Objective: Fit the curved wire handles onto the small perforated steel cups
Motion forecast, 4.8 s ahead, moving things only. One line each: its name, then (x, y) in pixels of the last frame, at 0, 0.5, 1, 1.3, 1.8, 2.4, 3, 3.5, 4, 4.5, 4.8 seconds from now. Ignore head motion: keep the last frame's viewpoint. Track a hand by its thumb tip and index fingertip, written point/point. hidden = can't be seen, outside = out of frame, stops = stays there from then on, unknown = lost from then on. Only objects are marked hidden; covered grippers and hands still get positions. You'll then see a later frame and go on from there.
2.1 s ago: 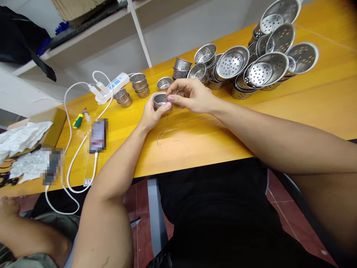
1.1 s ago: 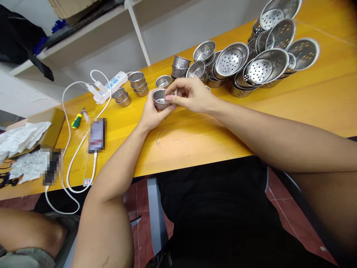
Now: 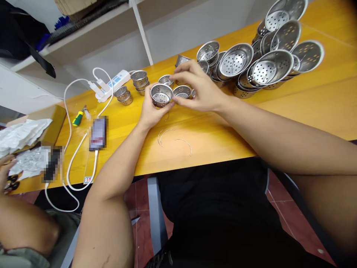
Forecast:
small perforated steel cup: (161, 95) (150, 91) (152, 95) (155, 94) (169, 84) stops
small perforated steel cup: (182, 92) (182, 92) (182, 92) (182, 92) (180, 94) (167, 95) (152, 92) (160, 95) stops
curved wire handle: hidden (165, 109) (165, 109) (165, 109) (165, 109) (165, 109) (165, 109) (169, 115) (177, 121) stops
left hand: (172, 106)/(159, 85) (162, 97)/(144, 84) (157, 103)/(147, 91) (158, 103)/(149, 88) (162, 101)/(158, 87) (174, 109)/(167, 84) (162, 98)/(154, 88) (168, 103)/(161, 93) (169, 104)/(159, 90) stops
right hand: (170, 102)/(166, 84) (178, 88)/(178, 85) (182, 83)/(174, 84) (180, 88)/(170, 81) (181, 100)/(180, 97) (174, 103)/(170, 106) (176, 114)/(165, 114) (176, 115)/(173, 117) (186, 122)/(187, 121) unknown

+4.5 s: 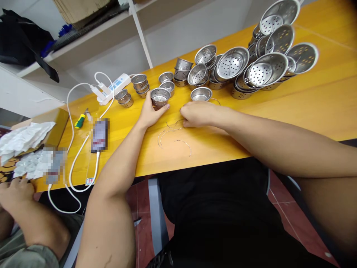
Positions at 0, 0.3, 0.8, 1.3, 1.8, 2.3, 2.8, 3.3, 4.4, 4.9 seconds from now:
small perforated steel cup: (160, 98) (160, 97) (161, 98) (160, 97) (159, 97) (156, 95) (159, 97) (166, 100) stops
curved wire handle: (177, 121) (176, 120) (181, 122) (183, 122) (179, 115) (170, 104) (171, 88) (171, 93) (168, 98) (168, 99)
left hand: (169, 107)/(159, 92) (169, 107)/(159, 92) (169, 109)/(160, 93) (168, 109)/(158, 92) (165, 110)/(156, 90) (164, 108)/(156, 86) (166, 109)/(159, 88) (175, 115)/(166, 90) (172, 112)/(167, 92) (175, 111)/(169, 94)

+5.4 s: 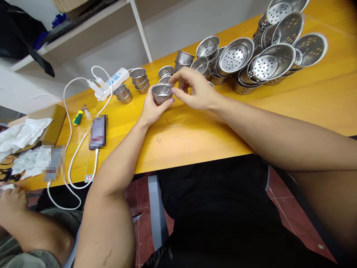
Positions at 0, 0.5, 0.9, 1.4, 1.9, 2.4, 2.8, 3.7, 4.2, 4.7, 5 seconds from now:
small perforated steel cup: (162, 93) (161, 93) (162, 94) (163, 94) (162, 96) (183, 86) stops
small perforated steel cup: (138, 74) (138, 74) (138, 74) (138, 74) (138, 74) (138, 74) (138, 74) (142, 83) (142, 82) (144, 85) (143, 85)
small perforated steel cup: (141, 83) (141, 83) (141, 83) (141, 83) (141, 83) (141, 83) (141, 83) (148, 92) (148, 91) (148, 94) (147, 95)
small perforated steel cup: (143, 89) (143, 89) (143, 89) (143, 89) (143, 89) (143, 89) (143, 89) (151, 96) stops
left hand: (171, 104)/(164, 86) (171, 105)/(161, 84) (171, 106)/(162, 85) (171, 105)/(162, 87) (168, 104)/(157, 92) (166, 100)/(161, 88) (150, 92)/(137, 74) (148, 96)/(142, 92) (149, 92)/(141, 89) (151, 97)/(144, 85) (151, 96)/(146, 90)
right hand: (166, 93)/(167, 85) (169, 103)/(166, 94) (172, 107)/(162, 99) (172, 106)/(162, 99) (172, 115)/(165, 116) (171, 113)/(164, 108) (171, 112)/(165, 109) (171, 114)/(165, 111) stops

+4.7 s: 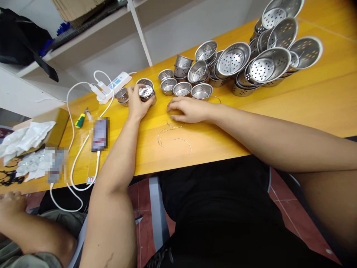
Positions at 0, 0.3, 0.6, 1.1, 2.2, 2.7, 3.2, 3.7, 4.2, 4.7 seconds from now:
small perforated steel cup: (144, 89) (144, 89) (144, 89) (145, 87) (155, 95) (155, 94) (147, 94) (136, 86) (139, 88) (158, 99)
small perforated steel cup: (148, 98) (148, 98) (148, 97) (149, 96) (157, 103) (157, 101) stops
small perforated steel cup: (152, 100) (152, 100) (152, 100) (154, 101) (140, 94) stops
curved wire handle: (173, 127) (173, 127) (173, 127) (173, 127) (173, 127) (175, 124) (175, 123) (169, 114) (171, 94) (175, 90)
left hand: (152, 100)/(144, 88) (152, 99)/(147, 93) (152, 99)/(145, 91) (155, 97)/(145, 91) (159, 108)/(156, 95) (166, 102)/(154, 89) (153, 93)/(145, 84) (149, 90)/(132, 81) (168, 96)/(155, 77) (165, 105)/(165, 97)
right hand: (171, 117)/(166, 115) (171, 118)/(167, 115) (172, 117)/(167, 115) (172, 118)/(167, 116) (178, 125)/(180, 124) (190, 127)/(191, 126) (189, 127)/(186, 129) (182, 116)/(179, 114) (176, 96)/(173, 97) (174, 89)/(173, 92)

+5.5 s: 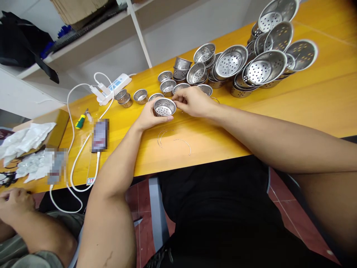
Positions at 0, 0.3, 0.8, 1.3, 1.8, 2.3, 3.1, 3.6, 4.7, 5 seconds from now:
small perforated steel cup: (165, 108) (161, 103) (160, 101) (163, 103) (161, 96) (160, 99) (166, 101) (161, 101) (163, 99) (161, 97)
curved wire handle: (172, 100) (176, 95) (176, 91) (175, 91) (175, 90) (175, 91) (172, 92) (168, 100) (166, 98) (162, 97)
left hand: (173, 122)/(169, 104) (171, 116)/(164, 93) (169, 116)/(162, 92) (171, 117)/(161, 92) (167, 111)/(158, 87) (171, 112)/(159, 91) (178, 117)/(168, 92) (168, 111)/(167, 97) (172, 112)/(165, 91) (169, 109)/(160, 89)
right hand: (175, 102)/(170, 105) (177, 96)/(173, 96) (168, 93)/(171, 93) (168, 95)/(172, 94) (167, 95)/(172, 93) (168, 96)/(173, 95) (165, 100)/(171, 96) (167, 110)/(170, 103) (164, 107)/(167, 93) (169, 104)/(165, 98)

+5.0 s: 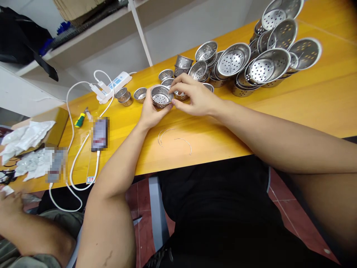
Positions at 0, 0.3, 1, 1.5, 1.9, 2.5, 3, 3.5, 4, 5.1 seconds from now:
small perforated steel cup: (161, 96) (163, 97) (191, 60) (182, 84) stops
curved wire handle: hidden (219, 103) (219, 103) (219, 103) (219, 103) (211, 110) (189, 115) (174, 113) hidden (169, 114)
left hand: (170, 108)/(160, 87) (170, 110)/(163, 88) (163, 101)/(149, 84) (162, 108)/(151, 91) (164, 106)/(149, 88) (166, 105)/(151, 89) (168, 107)/(154, 90) (169, 106)/(155, 90) (168, 106)/(155, 90) (164, 109)/(152, 85)
right hand: (170, 103)/(166, 97) (169, 110)/(162, 103) (183, 72)/(177, 72) (179, 90)/(177, 91) (181, 88)/(175, 81) (209, 108)/(215, 105) (198, 116)/(194, 120) (184, 115)/(179, 117) unknown

